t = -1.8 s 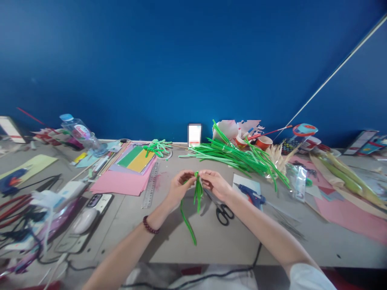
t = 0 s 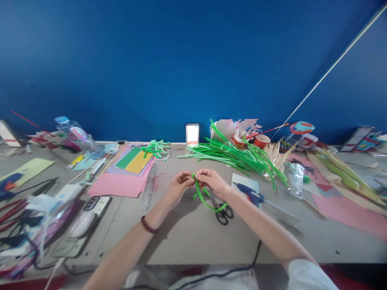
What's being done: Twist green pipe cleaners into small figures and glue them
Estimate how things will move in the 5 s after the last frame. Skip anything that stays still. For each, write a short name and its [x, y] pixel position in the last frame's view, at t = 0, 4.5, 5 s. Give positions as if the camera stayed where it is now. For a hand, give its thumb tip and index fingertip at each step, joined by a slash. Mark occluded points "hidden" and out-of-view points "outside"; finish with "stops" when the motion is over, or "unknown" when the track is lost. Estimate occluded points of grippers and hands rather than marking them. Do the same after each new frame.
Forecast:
green pipe cleaner figure: [198, 190] [187, 189] [188, 189]
left hand: [195, 180]/[191, 176] [185, 175]/[189, 178] [186, 175]/[191, 178]

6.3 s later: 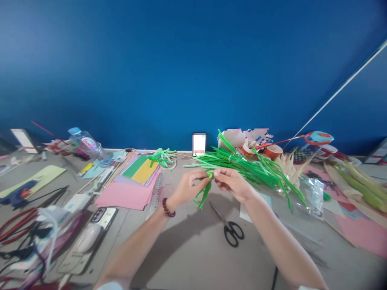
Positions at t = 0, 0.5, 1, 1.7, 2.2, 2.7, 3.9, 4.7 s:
green pipe cleaner figure: [206, 188] [202, 187] [209, 191] [197, 186] [205, 199] [201, 203] [194, 208] [196, 210]
blue hot glue gun: [261, 207] [261, 207] [261, 207] [261, 207] [261, 207] [270, 218] [225, 210] [222, 213]
left hand: [210, 178]/[210, 184] [207, 175]/[208, 180] [208, 179]/[209, 178] [207, 177]/[207, 179] [213, 183]/[213, 185] [207, 192]/[206, 191] [201, 195]/[202, 194] [201, 196]/[203, 197]
right hand: [213, 173]/[215, 178] [212, 170]/[209, 175] [212, 171]/[212, 177] [223, 166]/[220, 167] [273, 227]/[281, 245] [268, 229]/[270, 237] [220, 217]/[217, 219] [217, 220]/[218, 224]

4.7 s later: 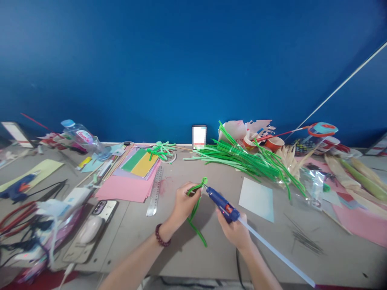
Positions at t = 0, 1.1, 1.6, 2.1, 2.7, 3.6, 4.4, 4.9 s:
green pipe cleaner figure: [196, 202] [196, 202] [196, 202] [196, 202] [197, 202] [196, 193] [199, 186] [199, 187]
blue hot glue gun: [224, 205] [223, 205] [223, 206] [223, 206] [223, 207] [229, 191] [217, 176] [215, 178]
left hand: [202, 189]/[203, 190] [203, 190]/[204, 190] [204, 190]/[203, 189] [202, 189]/[203, 190] [202, 190]/[204, 191] [199, 178]/[198, 181] [202, 173]/[203, 177] [202, 173]/[203, 177]
right hand: [218, 211]/[219, 215] [218, 212]/[220, 216] [218, 213]/[219, 217] [219, 213]/[221, 218] [219, 213]/[222, 221] [228, 195]/[222, 196] [217, 180]/[214, 186] [214, 180]/[214, 189]

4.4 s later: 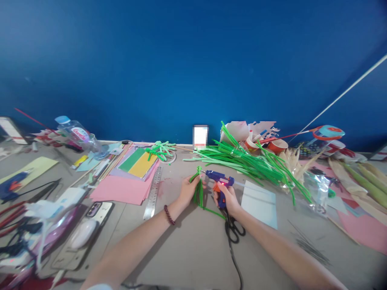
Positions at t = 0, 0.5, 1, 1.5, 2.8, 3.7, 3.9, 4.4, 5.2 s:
right hand: [218, 183]/[214, 189] [215, 184]/[215, 192] [215, 184]/[216, 194] [215, 184]/[216, 194] [215, 184]/[216, 196] [214, 185]/[218, 198] [215, 186]/[217, 196] [215, 185]/[213, 191] [215, 185]/[216, 194]

